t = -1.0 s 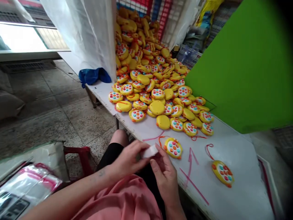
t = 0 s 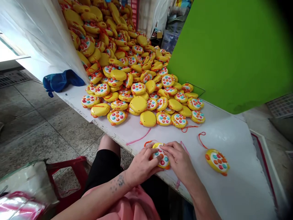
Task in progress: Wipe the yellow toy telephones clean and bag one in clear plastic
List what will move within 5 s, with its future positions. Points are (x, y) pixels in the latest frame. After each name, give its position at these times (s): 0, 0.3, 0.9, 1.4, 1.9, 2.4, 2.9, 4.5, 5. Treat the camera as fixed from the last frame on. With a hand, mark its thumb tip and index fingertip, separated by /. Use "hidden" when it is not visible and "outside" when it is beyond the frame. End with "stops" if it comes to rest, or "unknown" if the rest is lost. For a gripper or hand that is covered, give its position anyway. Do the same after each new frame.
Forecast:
white sponge block: (163, 150) (177, 157) (177, 155) (185, 163) (235, 177) (194, 182) (231, 179) (219, 127) (201, 92)
yellow toy telephone: (160, 155) (162, 156) (163, 158) (170, 161) (203, 164) (169, 170) (206, 162) hidden hidden
left hand: (162, 171)/(162, 157) (163, 170)/(162, 157) (163, 175)/(162, 160) (164, 179)/(166, 168) (168, 170)/(169, 152) (173, 180)/(169, 150) (154, 152)/(152, 136) (176, 157)/(187, 160) (171, 147)/(173, 148)
right hand: (167, 150)/(159, 146) (182, 157)/(177, 152) (179, 159)/(179, 150) (179, 166)/(183, 154) (212, 171)/(218, 164) (183, 178)/(184, 158) (211, 167)/(219, 156) (215, 126)/(220, 118) (196, 93)/(197, 91)

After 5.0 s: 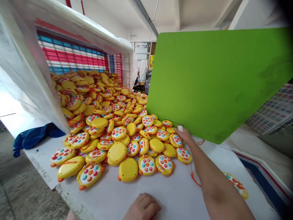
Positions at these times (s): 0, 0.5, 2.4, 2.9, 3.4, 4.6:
white sponge block: (180, 128) (174, 140) hidden hidden hidden outside
yellow toy telephone: (236, 185) (236, 185) hidden hidden hidden (212, 186)
yellow toy telephone: (164, 164) (164, 164) (164, 164) (164, 164) (164, 164) (148, 219)
yellow toy telephone: (184, 155) (188, 169) (185, 181) stops
large green board: (208, 82) (208, 82) hidden hidden (178, 72) (178, 72)
left hand: (158, 213)/(161, 213) outside/(168, 208) unknown
right hand: (175, 130)/(177, 127) (170, 139)/(173, 137) unknown

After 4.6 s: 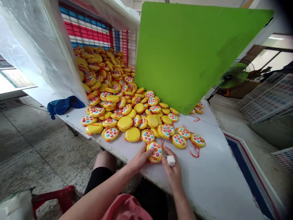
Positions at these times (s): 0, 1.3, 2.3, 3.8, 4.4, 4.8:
white sponge block: (171, 161) (170, 160) (192, 163) (170, 149) (172, 138) (173, 160)
yellow toy telephone: (155, 152) (156, 155) (204, 151) stops
yellow toy telephone: (166, 131) (166, 131) (169, 142) (193, 156) stops
yellow toy telephone: (179, 141) (179, 141) (179, 141) (179, 140) (186, 138) (186, 138)
yellow toy telephone: (168, 129) (168, 129) (168, 129) (168, 129) (169, 134) (160, 152)
left hand: (155, 148)/(155, 145) (158, 158)/(155, 142) (165, 145)/(173, 144) (160, 165)/(159, 149) (158, 162)/(160, 153) (162, 172)/(159, 146)
right hand: (162, 157)/(163, 148) (163, 158)/(162, 148) (184, 157)/(181, 157) (173, 148)/(173, 140) (169, 137)/(169, 129) (164, 157)/(164, 149)

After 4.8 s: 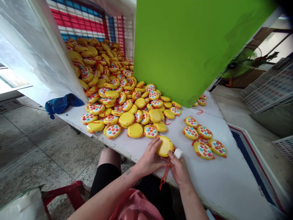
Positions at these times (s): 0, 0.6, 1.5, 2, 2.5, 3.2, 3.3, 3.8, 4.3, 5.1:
white sponge block: (178, 154) (175, 157) (191, 156) (173, 152) (173, 157) (164, 159) (170, 159) (179, 157) (193, 157) (179, 153)
yellow toy telephone: (164, 147) (160, 152) (172, 139) stops
yellow toy telephone: (151, 131) (151, 131) (151, 130) (162, 149) (161, 153) (159, 147) (160, 148) (166, 147) (194, 141) (198, 148)
yellow toy telephone: (155, 116) (155, 116) (155, 116) (155, 116) (155, 116) (155, 116) (155, 116) (155, 116) (159, 120) (169, 150)
left hand: (167, 166)/(163, 141) (157, 148)/(159, 139) (156, 143)/(157, 133) (164, 159)/(162, 151) (161, 154)/(159, 138) (157, 149)/(156, 134) (160, 153)/(157, 136) (159, 138)/(164, 139) (159, 130)/(159, 123) (168, 143)/(172, 136)
right hand: (169, 151)/(167, 144) (167, 153)/(167, 144) (186, 148)/(183, 145) (167, 148)/(166, 146) (166, 154)/(168, 144) (159, 158)/(162, 146) (163, 156)/(163, 148) (172, 152)/(170, 154) (190, 148)/(182, 145) (172, 149)/(171, 143)

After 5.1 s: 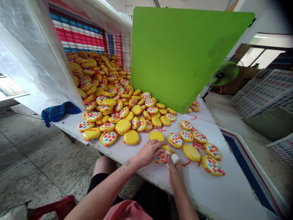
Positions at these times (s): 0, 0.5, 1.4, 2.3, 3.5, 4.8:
white sponge block: (174, 159) (173, 160) hidden (168, 154) (171, 158) (161, 150)
yellow toy telephone: (163, 155) (158, 154) (181, 154) (171, 129) stops
yellow toy telephone: (157, 137) (157, 137) (157, 137) (155, 144) (158, 151) (156, 153)
left hand: (163, 148)/(167, 142) (163, 166)/(156, 141) (154, 152)/(154, 141) (153, 141)/(152, 137) (160, 158)/(157, 140) (147, 142)/(153, 138)
right hand: (167, 155)/(166, 149) (167, 156)/(166, 147) (179, 157)/(178, 154) (163, 151)/(164, 146) (163, 155)/(166, 145) (159, 147)/(158, 140)

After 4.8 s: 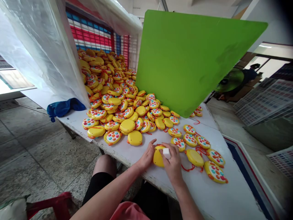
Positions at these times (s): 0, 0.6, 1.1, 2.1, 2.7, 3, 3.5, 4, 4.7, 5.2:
white sponge block: (167, 153) (157, 126) (169, 143) (175, 157) (177, 159) (173, 160) (174, 160) stops
yellow toy telephone: (160, 156) (201, 149) stops
yellow toy telephone: (160, 123) (159, 122) (160, 137) (162, 151) (163, 153) (163, 154) (163, 154) (163, 155) stops
left hand: (153, 144)/(157, 140) (161, 148)/(160, 143) (150, 139)/(156, 139) (163, 153)/(159, 139) (162, 152)/(158, 140) (163, 156)/(160, 140) (165, 163)/(161, 142) (166, 161)/(163, 144) (168, 167)/(163, 144) (161, 151)/(161, 142)
right hand: (164, 149)/(164, 143) (159, 128)/(157, 118) (164, 141)/(163, 131) (169, 155)/(171, 145) (170, 155)/(171, 147) (168, 157)/(170, 147) stops

